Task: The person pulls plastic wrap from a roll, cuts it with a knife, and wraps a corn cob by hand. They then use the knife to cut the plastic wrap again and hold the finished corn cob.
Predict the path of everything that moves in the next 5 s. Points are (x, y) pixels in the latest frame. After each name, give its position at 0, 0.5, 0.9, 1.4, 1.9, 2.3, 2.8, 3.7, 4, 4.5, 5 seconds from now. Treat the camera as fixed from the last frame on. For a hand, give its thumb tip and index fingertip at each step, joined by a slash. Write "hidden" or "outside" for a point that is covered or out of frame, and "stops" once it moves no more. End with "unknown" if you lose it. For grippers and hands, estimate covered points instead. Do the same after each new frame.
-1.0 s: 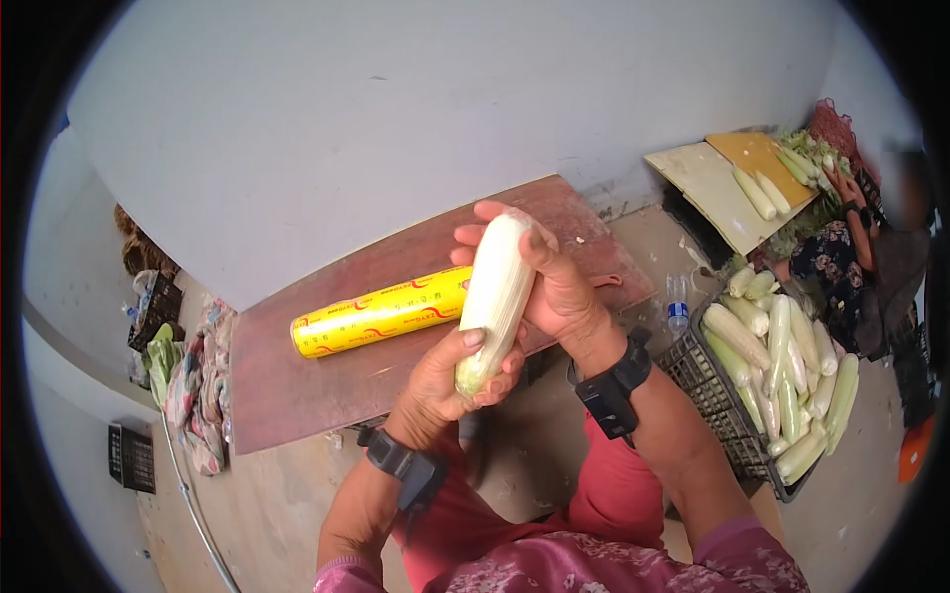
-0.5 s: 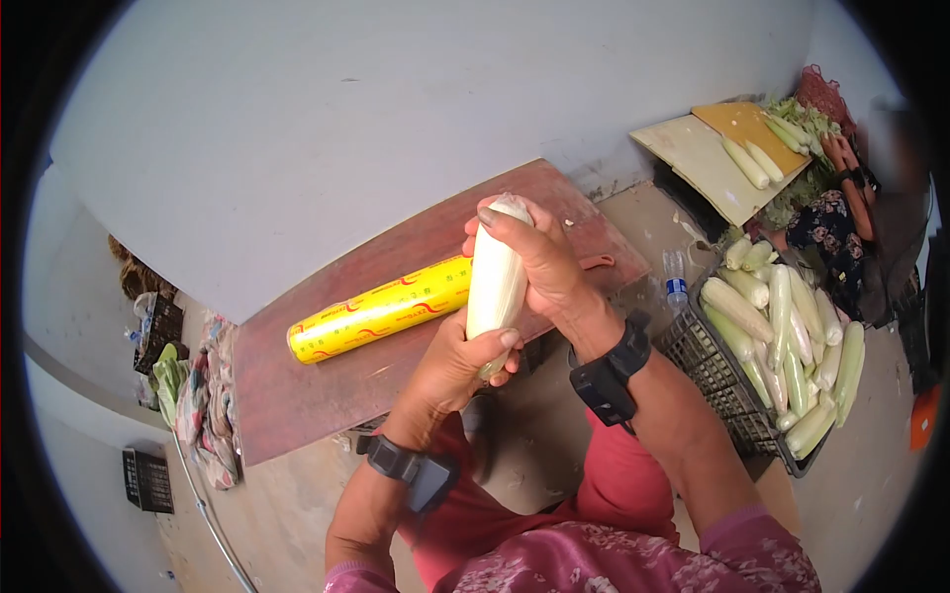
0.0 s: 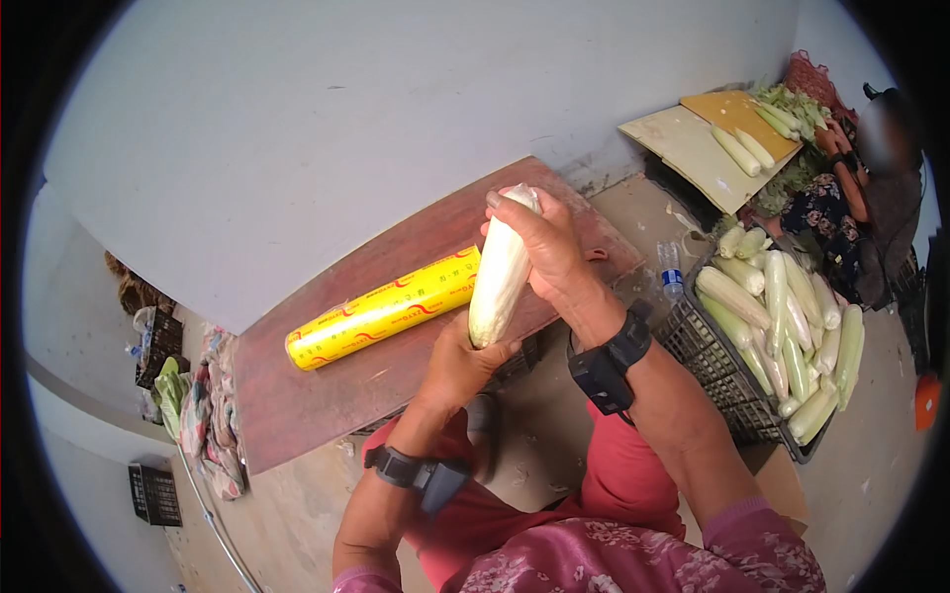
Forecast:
pale corn cob in plastic wrap: (502, 271) (517, 253) (517, 254) (502, 283) (465, 288) (465, 302) (484, 314) (494, 314) (514, 281) (502, 273) (514, 288)
left hand: (516, 339)/(498, 317) (446, 301)/(469, 326) (492, 321)/(482, 325) (430, 278)/(452, 277) (511, 330)/(468, 286) (503, 354)/(482, 304) (515, 358)/(503, 320) (499, 329)/(517, 315) (533, 345)/(518, 316) (510, 357)/(514, 321) (508, 363)/(520, 331)
right hand: (496, 197)/(500, 193) (537, 170)/(530, 178) (538, 176)/(521, 191) (508, 193)/(495, 203) (441, 273)/(436, 238) (499, 240)/(436, 223) (478, 245)/(460, 254) (486, 208)/(470, 233) (518, 185)/(499, 210) (592, 154)/(504, 159) (532, 197)/(499, 198)

